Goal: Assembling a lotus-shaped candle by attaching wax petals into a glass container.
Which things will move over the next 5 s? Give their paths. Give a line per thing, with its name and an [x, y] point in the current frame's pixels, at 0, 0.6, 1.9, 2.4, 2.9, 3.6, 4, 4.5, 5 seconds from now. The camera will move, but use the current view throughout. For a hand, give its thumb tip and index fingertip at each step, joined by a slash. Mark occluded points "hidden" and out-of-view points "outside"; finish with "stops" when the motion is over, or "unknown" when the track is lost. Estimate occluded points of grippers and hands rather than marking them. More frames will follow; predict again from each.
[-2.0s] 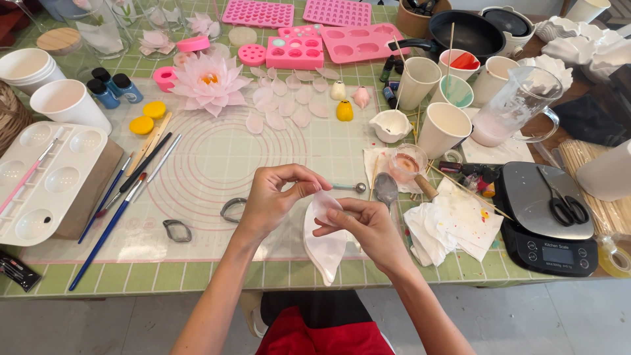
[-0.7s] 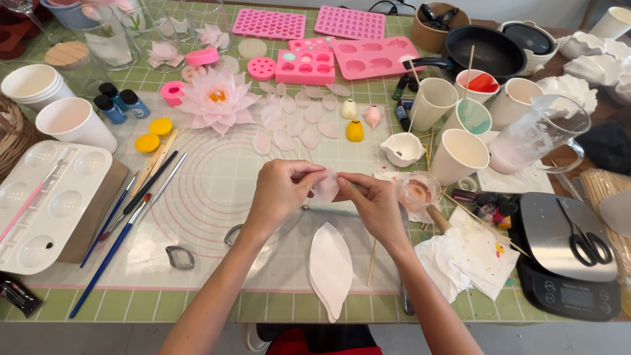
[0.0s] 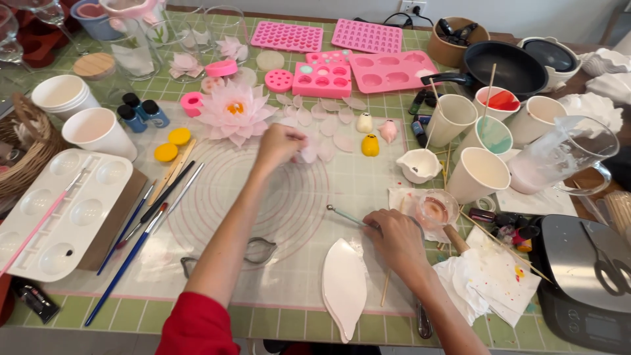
translucent pink wax petal: [305, 149] [321, 122] hidden hidden hidden hidden hidden [375, 103] [375, 103]
small glass cup with wooden handle: [435, 210] [435, 210] [435, 210] [435, 210] [435, 210] [435, 210] [438, 205] [417, 182] [326, 146]
metal spoon: [423, 316] [423, 316] [423, 316] [423, 316] [423, 316] [423, 316] [423, 316] [422, 259] [402, 249]
teal ball-tipped modelling tool: [353, 220] [366, 219] stops
left hand: [305, 141]/[304, 140] [319, 118]/[319, 115] [316, 107]/[316, 102] [322, 108]/[316, 105] [376, 101]/[369, 96] [280, 163]/[276, 157] [274, 229]/[276, 219] [431, 294]/[415, 286] [413, 268]/[401, 276]
right hand: [367, 230]/[368, 224] [358, 173]/[360, 167] [371, 186]/[363, 175] [396, 201]/[398, 195] [376, 202]/[368, 192] [467, 228]/[472, 222] [451, 227]/[450, 236] [435, 212]/[427, 220] [346, 170]/[345, 183]

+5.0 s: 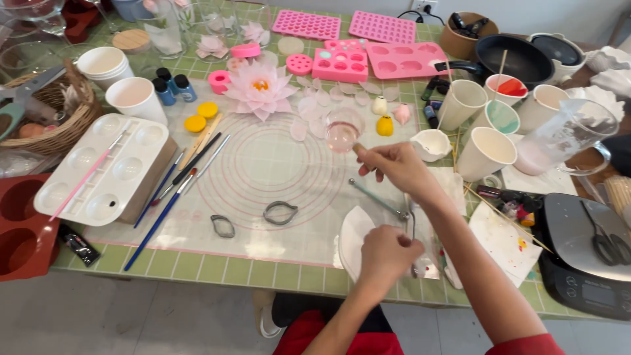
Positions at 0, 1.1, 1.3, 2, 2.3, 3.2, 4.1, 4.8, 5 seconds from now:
small glass cup with wooden handle: [343, 130] [281, 148] [276, 148] [278, 149] [286, 149] [316, 151] [272, 154] [272, 137] [280, 135]
metal spoon: [411, 225] [196, 173] [195, 175] [201, 178] [203, 179] [207, 182] [198, 184] stops
left hand: [419, 246]/[407, 255] [201, 213]/[210, 219] [200, 219]/[209, 223] [202, 221]/[211, 226] [203, 220]/[213, 227] [205, 222]/[215, 228] [199, 225]/[208, 231] stops
right hand: [362, 152]/[359, 166] [297, 166]/[301, 167] [293, 166]/[297, 164] [296, 166]/[299, 162] [304, 166]/[308, 162] [334, 170]/[340, 165] [294, 172]/[298, 168] [288, 149]/[295, 148] [297, 148]/[303, 147]

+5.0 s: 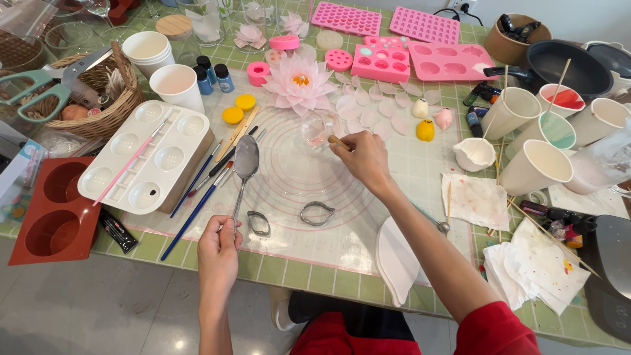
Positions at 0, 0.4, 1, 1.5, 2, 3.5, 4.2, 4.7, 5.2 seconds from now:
small glass cup with wooden handle: [318, 131] [340, 135] [357, 136] [396, 154] [475, 199] [485, 198] stops
metal spoon: [243, 182] [248, 179] [254, 175] [269, 166] [279, 178] [315, 185] [320, 193] [303, 200] [282, 200]
larger metal petal cutter: [317, 214] [317, 214] [317, 214] [317, 214] [317, 214] [345, 243] stops
left hand: [230, 220]/[239, 227] [234, 219]/[243, 225] [239, 213]/[247, 220] [255, 193]/[245, 183] [265, 198]/[263, 187] [298, 197]/[301, 190] [302, 206]/[304, 198] [283, 215]/[286, 206] [261, 218]/[262, 208]
right hand: [334, 146]/[339, 145] [355, 153]/[360, 149] [372, 156]/[376, 157] [415, 168]/[409, 182] [487, 217]/[479, 225] [347, 263]/[347, 231] [400, 213]/[395, 211] [406, 211]/[398, 212] [408, 211]/[399, 212]

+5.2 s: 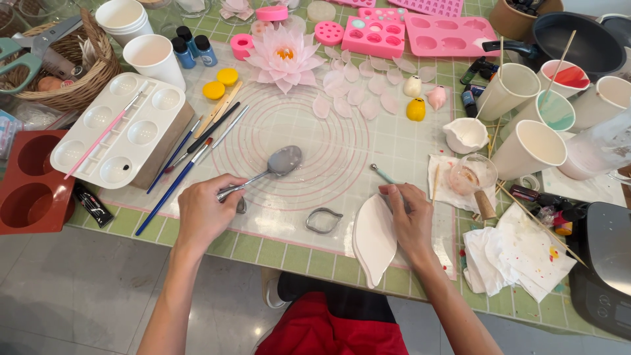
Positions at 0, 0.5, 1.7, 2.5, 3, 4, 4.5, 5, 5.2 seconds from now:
metal spoon: [263, 175] [245, 176] [256, 144] [240, 145] [270, 142] [289, 143] [313, 155] [303, 165] [305, 172]
left hand: [241, 192]/[243, 182] [224, 193]/[224, 184] [239, 159]/[237, 151] [224, 157]/[224, 150] [257, 153]/[257, 148] [274, 154]/[275, 148] [296, 163]/[298, 158] [283, 176]/[286, 169] [284, 183]/[287, 176]

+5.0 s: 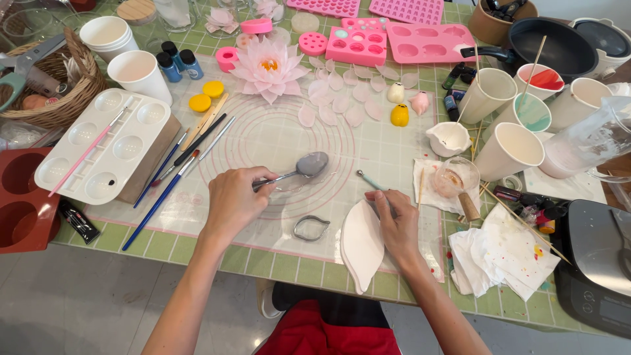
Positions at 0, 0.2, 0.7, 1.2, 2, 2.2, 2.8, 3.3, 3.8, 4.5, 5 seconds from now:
metal spoon: [292, 175] [294, 180] [249, 178] [227, 157] [251, 147] [292, 141] [451, 170] [456, 173] [450, 168] [449, 168] [432, 154]
left hand: [272, 186]/[275, 178] [274, 193]/[277, 185] [230, 195]/[229, 186] [212, 173]/[210, 165] [231, 166]/[238, 163] [265, 161]/[274, 158] [432, 161]/[434, 158] [430, 160]/[435, 161] [427, 153]/[431, 154] [420, 154]/[433, 154] [400, 136]/[408, 141]
right hand: [378, 194]/[370, 195] [377, 194]/[370, 196] [377, 194]/[370, 196] [377, 194]/[369, 196] [475, 198]/[492, 189] [464, 204]/[484, 198] [465, 207]/[473, 201] stops

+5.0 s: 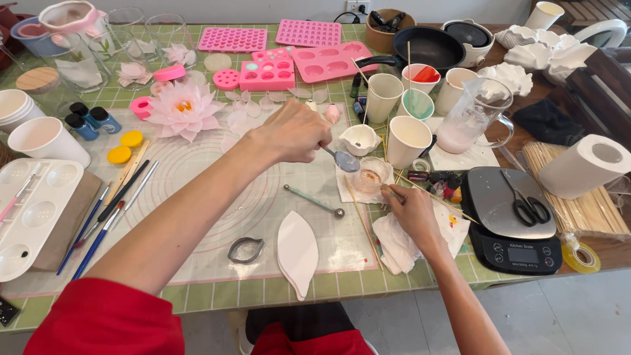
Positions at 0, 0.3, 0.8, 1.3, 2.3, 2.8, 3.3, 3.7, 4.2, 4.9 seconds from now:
small glass cup with wooden handle: [371, 177] [367, 178] [373, 177] [368, 175] [373, 176] [384, 167] [364, 169] [359, 171] [357, 170] [369, 163]
metal spoon: [335, 155] [349, 158] [367, 176] [346, 178] [321, 188] [348, 203] [355, 208] [376, 214] [373, 227] [373, 227]
left hand: [305, 145]/[312, 148] [319, 155]/[325, 158] [342, 185]/[344, 183] [319, 177]/[324, 173] [309, 210]/[307, 198] [343, 223]/[346, 218] [371, 233]/[365, 228] [372, 248]/[373, 233] [350, 215]/[349, 219] [395, 45]/[394, 42]
right hand: [385, 193]/[388, 188] [383, 194]/[388, 187] [384, 193]/[388, 188] [383, 193]/[387, 187] [390, 198]/[398, 192] [399, 196]/[407, 187] [386, 191]/[394, 179] [380, 191]/[388, 181] [375, 193]/[384, 184] [531, 72]/[525, 83]

